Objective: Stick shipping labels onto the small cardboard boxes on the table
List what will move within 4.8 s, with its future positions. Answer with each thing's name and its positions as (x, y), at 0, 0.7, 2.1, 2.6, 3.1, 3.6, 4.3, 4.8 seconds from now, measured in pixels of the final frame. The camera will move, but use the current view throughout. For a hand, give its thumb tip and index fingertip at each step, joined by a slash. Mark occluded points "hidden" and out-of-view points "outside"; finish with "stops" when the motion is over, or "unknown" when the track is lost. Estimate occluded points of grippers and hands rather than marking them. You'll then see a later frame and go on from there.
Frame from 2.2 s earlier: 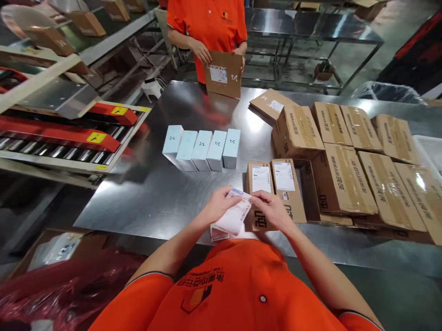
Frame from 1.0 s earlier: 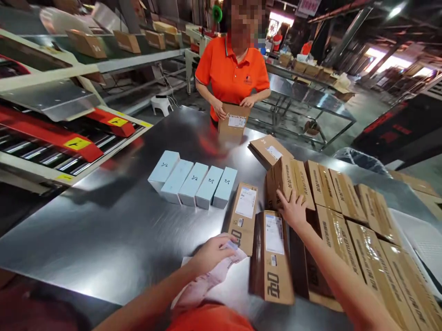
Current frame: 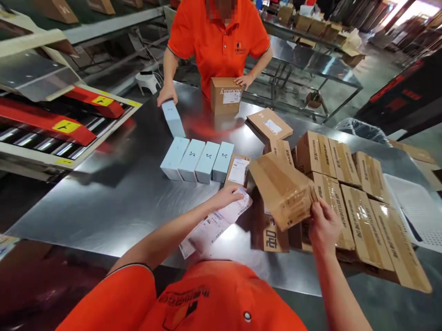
strip of white shipping labels: (215, 223) (226, 245) (222, 191) (214, 230) (173, 248) (142, 268) (172, 244) (183, 240)
small cardboard box: (237, 173) (237, 173) (237, 173) (222, 200) (184, 223) (188, 230) (208, 207) (208, 207)
small cardboard box: (274, 234) (274, 234) (274, 234) (274, 234) (274, 234) (274, 234) (274, 234) (313, 260)
small cardboard box: (282, 190) (259, 196) (255, 204) (245, 227) (235, 195) (257, 196) (260, 200) (236, 225)
white shipping label: hidden hidden (261, 188) (250, 208) (257, 210) (264, 212) (258, 202) (235, 234)
left hand: (244, 197)/(244, 196) (246, 230)/(247, 231) (227, 188)/(226, 188) (214, 229)/(222, 216) (169, 251)/(176, 241) (174, 275)/(176, 284) (179, 236)/(183, 238) (188, 230)/(189, 228)
right hand: (310, 201)/(311, 194) (268, 229)/(263, 223) (253, 175)/(254, 164) (245, 221)/(241, 203) (244, 205)/(241, 178) (231, 188)/(249, 167) (245, 204)/(259, 190) (270, 226)/(279, 214)

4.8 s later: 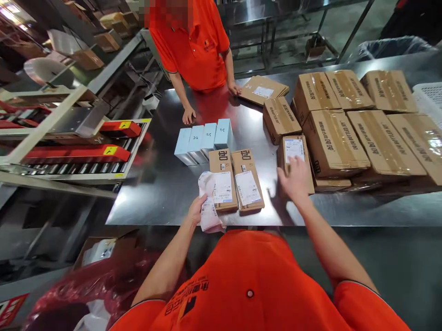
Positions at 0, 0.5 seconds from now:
strip of white shipping labels: (209, 202) (227, 197)
small cardboard box: (296, 164) (293, 176)
left hand: (210, 194)/(210, 193) (229, 187)/(228, 189)
right hand: (276, 172)/(284, 161) (290, 171)/(296, 159)

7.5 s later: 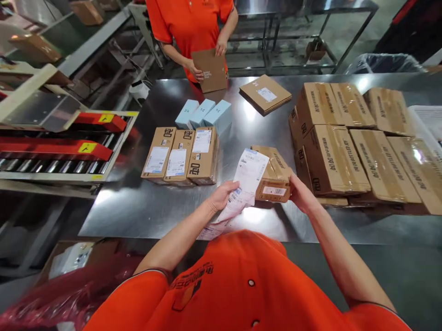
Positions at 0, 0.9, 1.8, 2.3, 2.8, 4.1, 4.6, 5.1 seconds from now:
strip of white shipping labels: (242, 186) (232, 184) (199, 216) (204, 213) hidden hidden (216, 194) (269, 196)
small cardboard box: (271, 174) (267, 166) (232, 153) (254, 146) (223, 157) stops
small cardboard box: (383, 165) (383, 165) (383, 165) (383, 165) (383, 165) (383, 165) (383, 165) (372, 166)
white shipping label: hidden hidden hidden hidden (233, 191) (220, 147) stops
left hand: (241, 187)/(244, 189) (231, 179)/(235, 180) (196, 221)/(203, 227) (202, 216)/(209, 223) unknown
right hand: (287, 176)/(279, 171) (275, 152)/(272, 152) (231, 174)/(234, 162) (269, 168)/(265, 166) (230, 184)/(230, 193) (216, 147)/(215, 131) (336, 140)/(343, 133) (403, 196)/(386, 190)

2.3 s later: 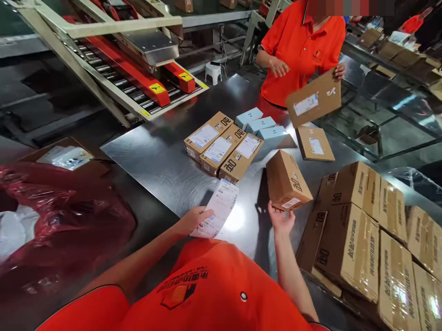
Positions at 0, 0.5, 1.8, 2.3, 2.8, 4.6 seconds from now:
strip of white shipping labels: (218, 209) hidden hidden (236, 200) (283, 236) (278, 243)
small cardboard box: (287, 180) (258, 171) stops
small cardboard box: (351, 246) (351, 246) (351, 246) (351, 246) (351, 246) (307, 226)
small cardboard box: (396, 283) (396, 283) (396, 283) (396, 283) (387, 276) (299, 176)
small cardboard box: hidden hidden hidden hidden (363, 314) (300, 204)
white shipping label: hidden (249, 206) (258, 162) stops
right hand: (291, 208)/(287, 203) (251, 199)/(244, 206) (255, 159)/(263, 146) (370, 229)/(378, 227) (408, 329)/(390, 309) (333, 192)/(314, 189)

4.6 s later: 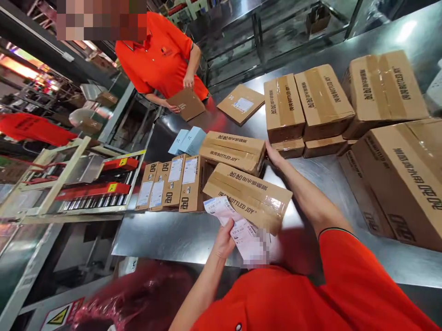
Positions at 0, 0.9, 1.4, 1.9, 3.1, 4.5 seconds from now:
strip of white shipping labels: (238, 228) (219, 216) (222, 220) (226, 196) (215, 201) (212, 198)
small cardboard box: (247, 195) (225, 176) (220, 172) (219, 140) (203, 164) (197, 168)
small cardboard box: (233, 150) (256, 135) (255, 134) (256, 134) (252, 154) (252, 152)
small cardboard box: hidden hidden (238, 211) (239, 168) (234, 182) (232, 182)
small cardboard box: (256, 170) (264, 167) (262, 167) (265, 164) (256, 188) (255, 188)
left hand: (234, 218)/(237, 215) (208, 186)/(212, 182) (217, 199)/(216, 196) (217, 165)/(218, 162) (198, 174)/(205, 178) (198, 177)/(205, 179)
right hand: (263, 137)/(256, 146) (274, 140)/(266, 147) unknown

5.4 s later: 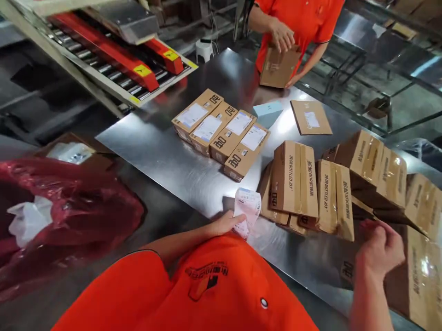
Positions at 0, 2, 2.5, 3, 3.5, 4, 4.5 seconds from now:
strip of white shipping labels: hidden (320, 242) (271, 213) (258, 220) (277, 248) (242, 232) (225, 213)
small cardboard box: (271, 200) (307, 203) (301, 199) (295, 189) stops
small cardboard box: (305, 224) (344, 231) (340, 235) (302, 197) (313, 199) stops
right hand: (372, 227)/(372, 215) (363, 265)/(345, 251) (351, 263)/(334, 251) (308, 223)/(302, 225) (296, 223)/(290, 218) (258, 211)/(256, 216) (245, 187)/(243, 188)

